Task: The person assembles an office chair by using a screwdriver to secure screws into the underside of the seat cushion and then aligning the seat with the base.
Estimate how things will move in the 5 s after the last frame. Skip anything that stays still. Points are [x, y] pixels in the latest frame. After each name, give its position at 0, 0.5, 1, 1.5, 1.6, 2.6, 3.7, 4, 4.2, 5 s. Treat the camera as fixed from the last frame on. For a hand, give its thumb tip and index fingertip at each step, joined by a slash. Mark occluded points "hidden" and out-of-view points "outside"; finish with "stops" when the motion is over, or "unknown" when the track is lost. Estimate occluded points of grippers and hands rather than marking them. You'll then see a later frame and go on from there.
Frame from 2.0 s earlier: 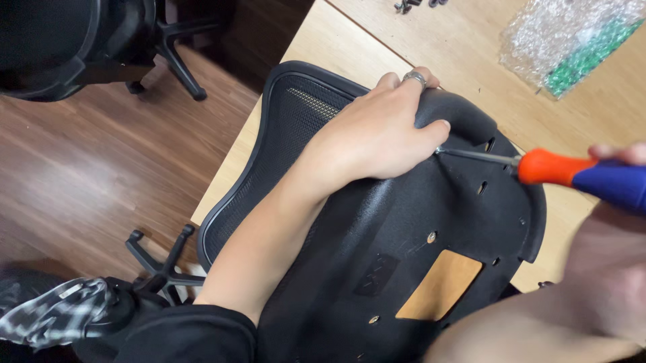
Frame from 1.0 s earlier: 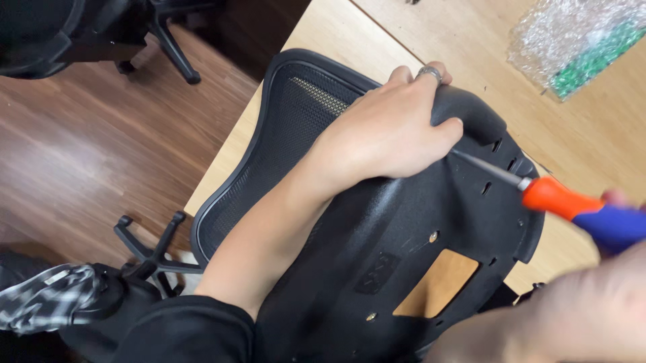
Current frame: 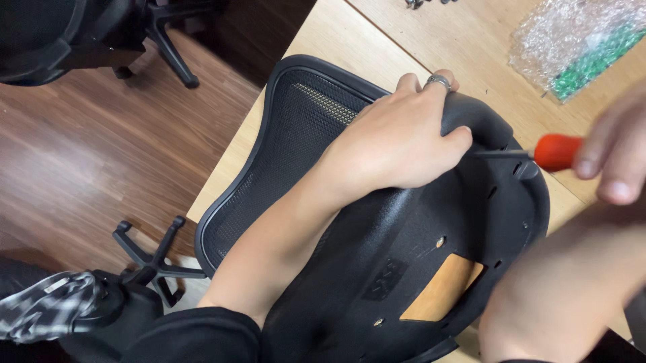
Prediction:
orange and blue screwdriver: [563, 152] [576, 157] [580, 205] [577, 182] [575, 185] [528, 197] [570, 159] [563, 201] [567, 174] [565, 176]
left hand: [456, 133]/[439, 80] [447, 134]/[433, 90] [449, 133]/[430, 85] [446, 136]/[424, 78] [444, 136]/[425, 80] [443, 136]/[429, 92] [445, 133]/[433, 86] [444, 131]/[428, 83] [447, 137]/[430, 88] [445, 128]/[428, 77]
right hand: outside/[620, 178] outside outside outside outside outside/[624, 213] outside outside outside [603, 184]/outside

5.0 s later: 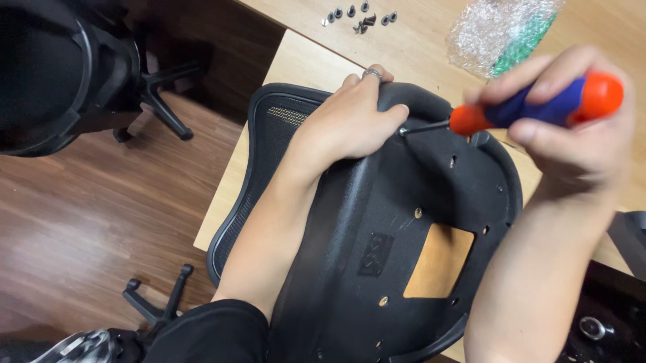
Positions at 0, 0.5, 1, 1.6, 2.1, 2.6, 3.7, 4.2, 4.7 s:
orange and blue screwdriver: [485, 116] [504, 124] [487, 103] [495, 110] [487, 105] [503, 105] [468, 147] [465, 214] [446, 259]
black chair seat cushion: [414, 231] [414, 223] [420, 227] [418, 234] [416, 218] [421, 237] [417, 217] [416, 232] [424, 257]
small silver screw: [403, 131] [406, 122] [411, 128] [409, 130] [408, 114] [416, 131] [413, 115] stops
left hand: [402, 109]/[384, 74] [407, 101]/[388, 67] [409, 109]/[387, 74] [405, 111]/[382, 80] [403, 98]/[381, 67] [403, 112]/[378, 77] [402, 100]/[382, 68] [405, 100]/[382, 64] [365, 240]/[320, 160]
right hand: [512, 116]/[536, 84] [604, 87]/[549, 123] [615, 40]/[572, 71] [561, 73]/[574, 81] [610, 64]/[561, 105] [614, 39]/[586, 63] [537, 132]/[552, 105] [502, 182]/[495, 166] [478, 229]/[467, 216]

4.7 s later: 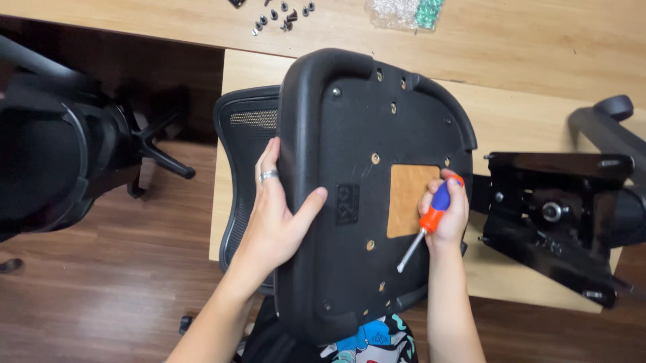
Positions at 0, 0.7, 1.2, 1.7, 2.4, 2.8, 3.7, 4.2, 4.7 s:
orange and blue screwdriver: [434, 215] [467, 268] [460, 245] [529, 219] [469, 268] [454, 253] [464, 243] [501, 222] [496, 219]
black chair seat cushion: [378, 197] [376, 186] [364, 169] [356, 171] [362, 175] [357, 154] [364, 161] [364, 173] [361, 169]
left hand: [323, 194]/[273, 140] [323, 267]/[275, 228] [320, 269]/[282, 235] [314, 271]/[277, 238] [316, 270]/[278, 246] [395, 318]/[392, 313] [432, 278]/[428, 262] [424, 290]/[420, 277] [423, 285]/[418, 273]
right hand: [453, 179]/[442, 171] [455, 228]/[458, 241] [449, 210]/[451, 225] [519, 208]/[528, 207] [453, 256]/[452, 252] [434, 255]/[436, 244] [443, 232]/[448, 228] [485, 211]/[496, 212] [478, 211]/[495, 207]

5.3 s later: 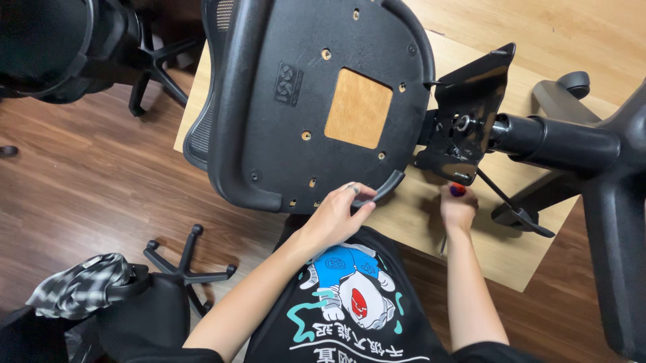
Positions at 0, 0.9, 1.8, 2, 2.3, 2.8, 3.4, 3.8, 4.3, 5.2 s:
orange and blue screwdriver: [456, 194] [450, 218] [428, 197] [426, 197] [426, 199] [425, 201] [437, 231] [437, 229] [437, 243] [425, 242]
black chair seat cushion: [325, 99] [320, 86] stops
left hand: [371, 206]/[371, 197] [405, 165]/[407, 148] [416, 156]/[419, 153] [416, 157]/[419, 154] [415, 160]/[417, 157] [413, 156]/[412, 158] [331, 171]/[330, 162] [303, 139]/[305, 130] [251, 25]/[261, 28] [400, 44]/[398, 39]
right hand: [444, 187]/[452, 190] [451, 184]/[447, 181] [437, 165]/[424, 159] [431, 161]/[421, 159] [425, 163]/[417, 162] [425, 165]/[418, 164] [432, 194]/[432, 203] [458, 208]/[445, 210] [465, 243]/[447, 234] [457, 231]/[442, 225]

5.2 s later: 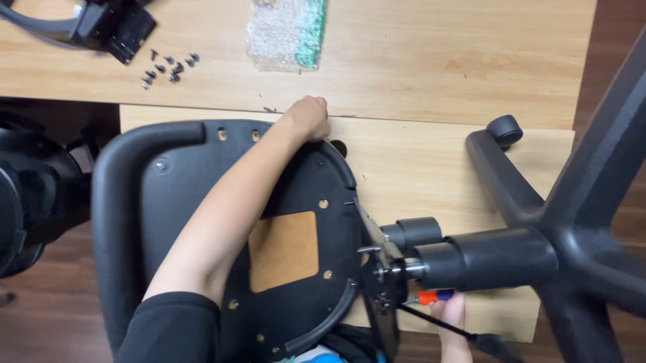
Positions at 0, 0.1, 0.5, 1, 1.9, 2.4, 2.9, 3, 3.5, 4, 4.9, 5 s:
orange and blue screwdriver: [431, 296] [432, 300] [431, 310] [427, 305] [443, 294] [471, 317] [372, 308] [373, 315] [370, 325] [368, 337] [289, 342] [289, 344]
small silver screw: hidden hidden hidden hidden hidden [230, 322] hidden hidden hidden hidden [269, 355] [268, 343]
left hand: [325, 122]/[322, 114] [328, 131]/[324, 121] [347, 172]/[342, 158] [354, 193]/[354, 177] [376, 140]/[378, 132] [237, 328]/[230, 315] outside outside outside [266, 351]/[269, 339] outside outside/[232, 362]
right hand: [459, 275]/[443, 271] [457, 275]/[442, 271] [449, 273]/[434, 267] [448, 273]/[436, 269] [463, 266]/[447, 269] [499, 297]/[472, 308] [416, 293]/[389, 297] [417, 302]/[389, 301] [416, 319]/[389, 311] [410, 330]/[386, 323] [272, 350]/[276, 337] [270, 352]/[276, 339]

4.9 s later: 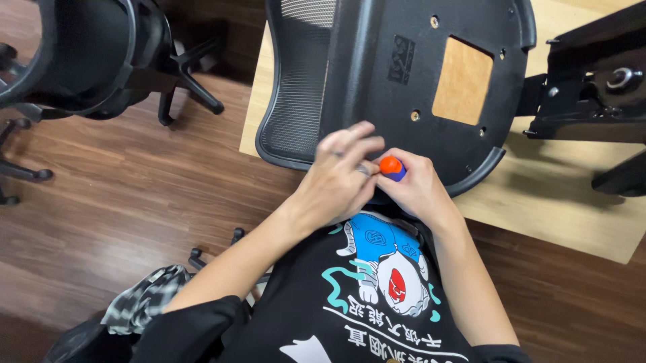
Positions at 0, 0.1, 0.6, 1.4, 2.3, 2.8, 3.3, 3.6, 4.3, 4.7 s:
orange and blue screwdriver: [393, 169] [393, 171] [391, 167] [386, 167] [381, 169] [383, 170] [383, 154] [384, 145] [381, 174] [381, 160]
black chair seat cushion: [432, 73] [432, 73] [430, 67] [431, 66] [428, 61] stops
small silver screw: [376, 168] [369, 167] [365, 162] [364, 160] [361, 159] [362, 160] [360, 159] [363, 156] [362, 159] hidden
left hand: [369, 175]/[372, 163] [357, 166]/[353, 145] [318, 134]/[325, 116] [317, 133]/[325, 114] [330, 138]/[333, 123] stops
right hand: [373, 172]/[377, 165] [371, 173]/[376, 167] [366, 169]/[373, 164] [366, 169]/[376, 161] [363, 168]/[373, 161] [364, 169]/[374, 161] [360, 161]/[378, 157] [360, 162]/[377, 154] [365, 167]/[369, 154] [359, 157]/[377, 156]

